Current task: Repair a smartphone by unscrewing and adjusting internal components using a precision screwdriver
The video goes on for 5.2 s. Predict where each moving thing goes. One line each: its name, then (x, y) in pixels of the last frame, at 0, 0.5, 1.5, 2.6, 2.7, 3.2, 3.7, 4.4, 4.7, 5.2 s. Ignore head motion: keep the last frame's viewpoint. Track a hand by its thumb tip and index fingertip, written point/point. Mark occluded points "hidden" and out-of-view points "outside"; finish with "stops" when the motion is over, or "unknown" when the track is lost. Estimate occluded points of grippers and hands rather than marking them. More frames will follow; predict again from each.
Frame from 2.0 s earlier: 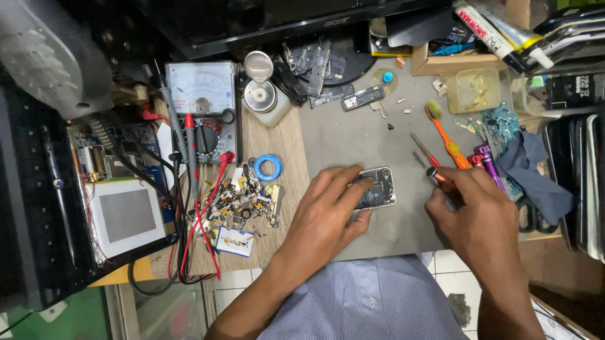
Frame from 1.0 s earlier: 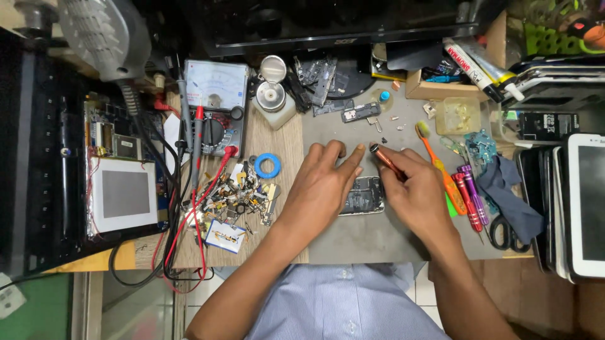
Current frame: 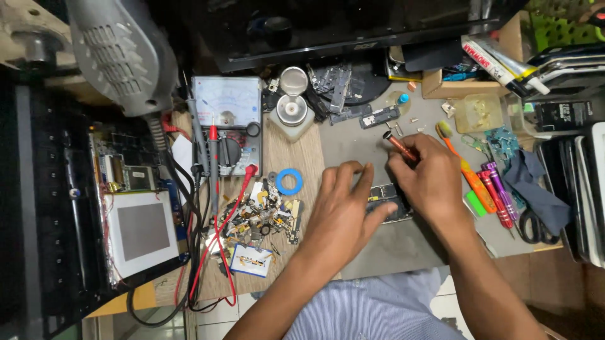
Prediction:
copper-red precision screwdriver with black cap: (403, 149) (439, 134) (452, 184) (483, 180) (487, 182) (467, 182) (453, 187) (449, 187) (448, 185) (437, 187)
left hand: (392, 206)/(372, 165) (396, 224)/(375, 181) (400, 212)/(371, 177) (407, 210)/(406, 185) (407, 209)/(405, 186) (406, 208)/(398, 185) (405, 210)/(396, 186) (403, 212)/(393, 186) (402, 212)/(392, 185) (399, 212)/(388, 186)
right hand: (397, 156)/(398, 148) (422, 140)/(415, 133) (434, 188)/(488, 170) (460, 183)/(536, 162) (462, 184)/(539, 164) (445, 187)/(504, 168) (437, 195)/(484, 174) (436, 195)/(481, 176) (436, 192)/(485, 177) (433, 188)/(455, 177)

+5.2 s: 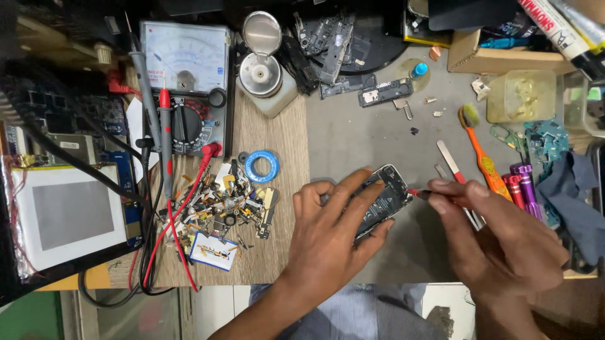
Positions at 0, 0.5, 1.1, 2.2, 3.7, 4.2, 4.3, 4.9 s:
opened smartphone: (375, 202) (377, 203) (377, 202) (381, 205) (389, 207) (389, 207) (386, 201) (374, 201)
copper-red precision screwdriver with black cap: (442, 196) (446, 195) (450, 196) (462, 189) (492, 173) (486, 175) (478, 181) (472, 188)
left hand: (390, 220)/(381, 186) (389, 221)/(382, 186) (390, 220)/(381, 183) (405, 228)/(384, 186) (409, 144)/(416, 133) (409, 162)/(407, 126) (412, 199)/(400, 159) (391, 229)/(400, 199)
right hand: (437, 196)/(469, 188) (442, 198)/(473, 176) (432, 201)/(486, 187) (465, 195)/(511, 169) (494, 173)/(562, 149) (489, 176)/(553, 149) (482, 183)/(539, 156) (480, 193)/(535, 172)

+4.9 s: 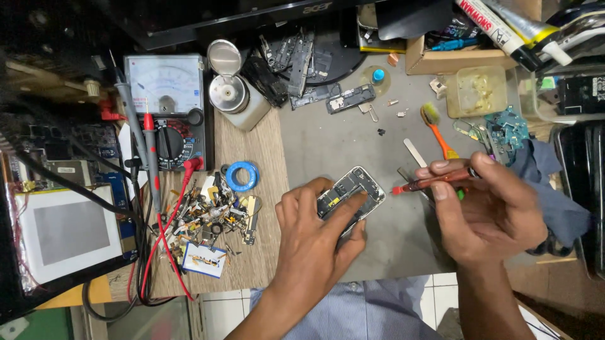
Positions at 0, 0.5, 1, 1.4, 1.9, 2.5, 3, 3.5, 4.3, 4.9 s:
opened smartphone: (348, 200) (350, 199) (353, 201) (352, 207) (331, 213) (333, 213) (333, 228) (341, 235) (346, 235) (346, 237)
copper-red precision screwdriver with black cap: (433, 180) (428, 181) (432, 172) (450, 174) (387, 213) (390, 226) stops
silver metal pry tool: (431, 199) (431, 199) (431, 199) (431, 199) (431, 200) (431, 200) (425, 207) (429, 211) (478, 202) (478, 200)
left hand: (363, 224)/(367, 196) (361, 224)/(373, 186) (363, 223)/(353, 168) (360, 227)/(340, 167) (349, 221)/(307, 176) (357, 223)/(319, 169) (341, 214)/(319, 177) (352, 220)/(335, 184) (360, 220)/(344, 183) (357, 222)/(344, 182)
right hand: (442, 185)/(482, 161) (433, 183)/(466, 161) (435, 175)/(479, 146) (457, 165)/(509, 135) (364, 209)/(365, 197) (449, 230)/(443, 198) (442, 231)/(438, 200) (443, 232)/(437, 212) (462, 204)/(468, 191) (462, 204)/(466, 190)

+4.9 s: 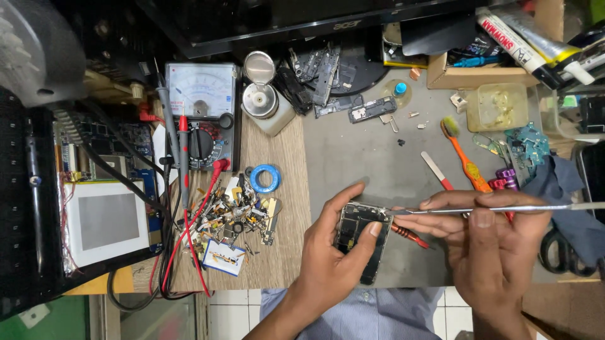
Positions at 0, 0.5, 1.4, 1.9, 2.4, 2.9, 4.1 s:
opened smartphone: (362, 241) (359, 242) (357, 245) (357, 244) (355, 241) (340, 241) (355, 232)
copper-red precision screwdriver with black cap: (408, 234) (408, 234) (408, 234) (408, 234) (408, 234) (397, 235) (455, 228)
silver metal pry tool: (496, 209) (493, 217) (494, 231) (493, 223) (430, 190) (423, 202) (423, 202)
left hand: (375, 226)/(362, 187) (364, 214)/(363, 179) (357, 219)/(360, 182) (357, 223)/(358, 183) (357, 222)/(345, 184) (338, 219)/(326, 195) (362, 216)/(339, 182)
right hand: (480, 213)/(484, 199) (472, 213)/(485, 206) (471, 221)/(486, 215) (476, 216)/(489, 206) (442, 206)/(435, 170) (402, 245)/(389, 227) (453, 236)/(459, 229)

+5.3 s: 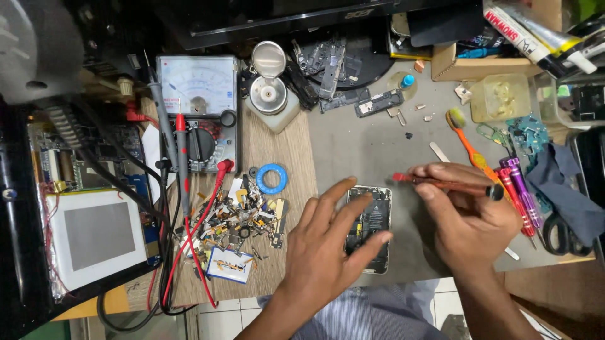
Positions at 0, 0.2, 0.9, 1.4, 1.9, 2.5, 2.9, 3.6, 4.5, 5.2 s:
opened smartphone: (367, 229) (368, 230) (377, 223) stops
copper-red precision screwdriver with black cap: (447, 186) (447, 190) (473, 139) (424, 171) (421, 173) (425, 175) (427, 176) (424, 176) (419, 175) (417, 178)
left hand: (388, 236)/(370, 198) (407, 290)/(390, 219) (409, 280)/(383, 206) (402, 271)/(380, 194) (407, 291)/(338, 184) (338, 224)/(329, 174) (341, 234)/(332, 178) (389, 232)/(353, 184) (379, 220)/(362, 183) (378, 219)/(365, 185)
right hand: (425, 187)/(439, 174) (436, 195)/(503, 168) (460, 145)/(534, 110) (413, 180)/(456, 150) (413, 180)/(455, 151) (416, 181)/(460, 155) (416, 182)/(462, 154) (413, 184)/(454, 154) (405, 174)/(442, 154) (409, 185)/(431, 159)

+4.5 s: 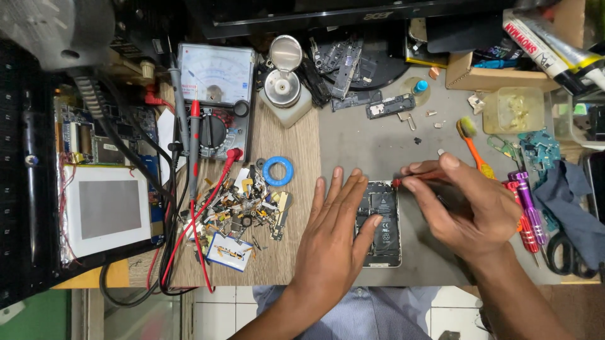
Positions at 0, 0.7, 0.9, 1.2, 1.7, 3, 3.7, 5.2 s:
opened smartphone: (377, 224) (377, 223) (378, 223) (378, 224) (379, 225) (385, 227) (389, 231) (379, 223)
copper-red precision screwdriver with black cap: (423, 177) (421, 180) (421, 181) (421, 182) (433, 179) (457, 170) (512, 157) (512, 159)
left hand: (380, 220)/(366, 181) (379, 218)/(369, 184) (379, 219)/(371, 188) (380, 220)/(371, 189) (379, 219)/(371, 189) (403, 197)/(397, 179) (416, 150)/(412, 158) (403, 274)/(389, 202)
right hand: (409, 176)/(448, 157) (412, 187)/(436, 161) (399, 193)/(442, 163) (418, 185)/(442, 162) (423, 182)/(470, 153) (455, 170)/(517, 134) (510, 151)/(596, 121) (527, 155)/(566, 118)

